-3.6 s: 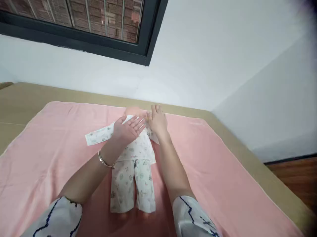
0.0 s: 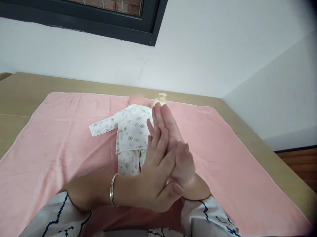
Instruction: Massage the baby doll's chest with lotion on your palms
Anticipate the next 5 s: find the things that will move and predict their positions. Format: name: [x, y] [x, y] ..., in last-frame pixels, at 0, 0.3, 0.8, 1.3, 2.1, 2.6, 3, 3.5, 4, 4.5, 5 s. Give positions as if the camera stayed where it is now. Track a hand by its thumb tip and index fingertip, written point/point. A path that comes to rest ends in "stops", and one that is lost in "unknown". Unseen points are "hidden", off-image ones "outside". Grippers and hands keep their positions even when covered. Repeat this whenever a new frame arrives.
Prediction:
left hand: [181, 176]/[179, 135] [171, 155]/[175, 128] [129, 111]/[133, 109] [129, 114]/[132, 110] [130, 115]/[132, 111] [132, 116]/[132, 110] [135, 115]/[132, 109] [134, 116]/[135, 114] [134, 116]/[136, 112] [134, 116]/[135, 110] [134, 116]/[134, 109]

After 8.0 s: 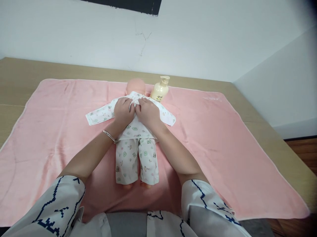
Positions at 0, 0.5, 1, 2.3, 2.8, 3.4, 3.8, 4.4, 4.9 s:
left hand: [133, 104]/[133, 101] [132, 103]/[131, 98] [131, 101]/[130, 97] [134, 101]/[135, 96] [139, 67]/[156, 70] [132, 85]/[145, 85] [125, 85]/[146, 90] [155, 110]/[163, 113] [95, 74]/[131, 73]
right hand: [138, 104]/[137, 101] [139, 102]/[142, 99] [135, 104]/[134, 94] [147, 97]/[144, 86] [160, 94]/[161, 75] [159, 92]/[155, 79] [141, 96]/[139, 82] [134, 135]/[135, 91] [103, 185]/[110, 127]

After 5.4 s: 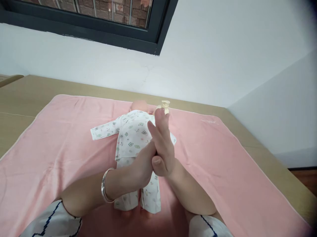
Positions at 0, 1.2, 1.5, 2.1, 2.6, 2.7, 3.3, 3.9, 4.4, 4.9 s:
left hand: [162, 137]/[172, 145] [132, 118]/[136, 117] [133, 118]/[136, 117] [135, 120]/[136, 116] [136, 121]/[137, 114] [137, 121]/[138, 116] [137, 121]/[137, 114] [137, 121]/[138, 115] [136, 121]/[137, 118] [136, 121]/[136, 115]
right hand: [153, 159]/[153, 122] [138, 126]/[138, 117] [140, 123]/[143, 115] [143, 121]/[143, 115] [142, 122]/[142, 114] [142, 122]/[142, 114] [142, 122]/[141, 114] [143, 123]/[142, 114] [142, 123]/[142, 117] [142, 123]/[142, 114]

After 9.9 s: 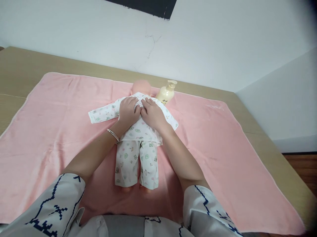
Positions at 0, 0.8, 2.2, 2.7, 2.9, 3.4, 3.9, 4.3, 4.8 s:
left hand: [137, 105]/[139, 101] [135, 104]/[136, 99] [139, 99]/[135, 96] [140, 98]/[138, 96] [140, 98]/[138, 96] [146, 76]/[161, 79] [147, 72]/[166, 75] [140, 91]/[155, 93] [137, 97]/[154, 98]

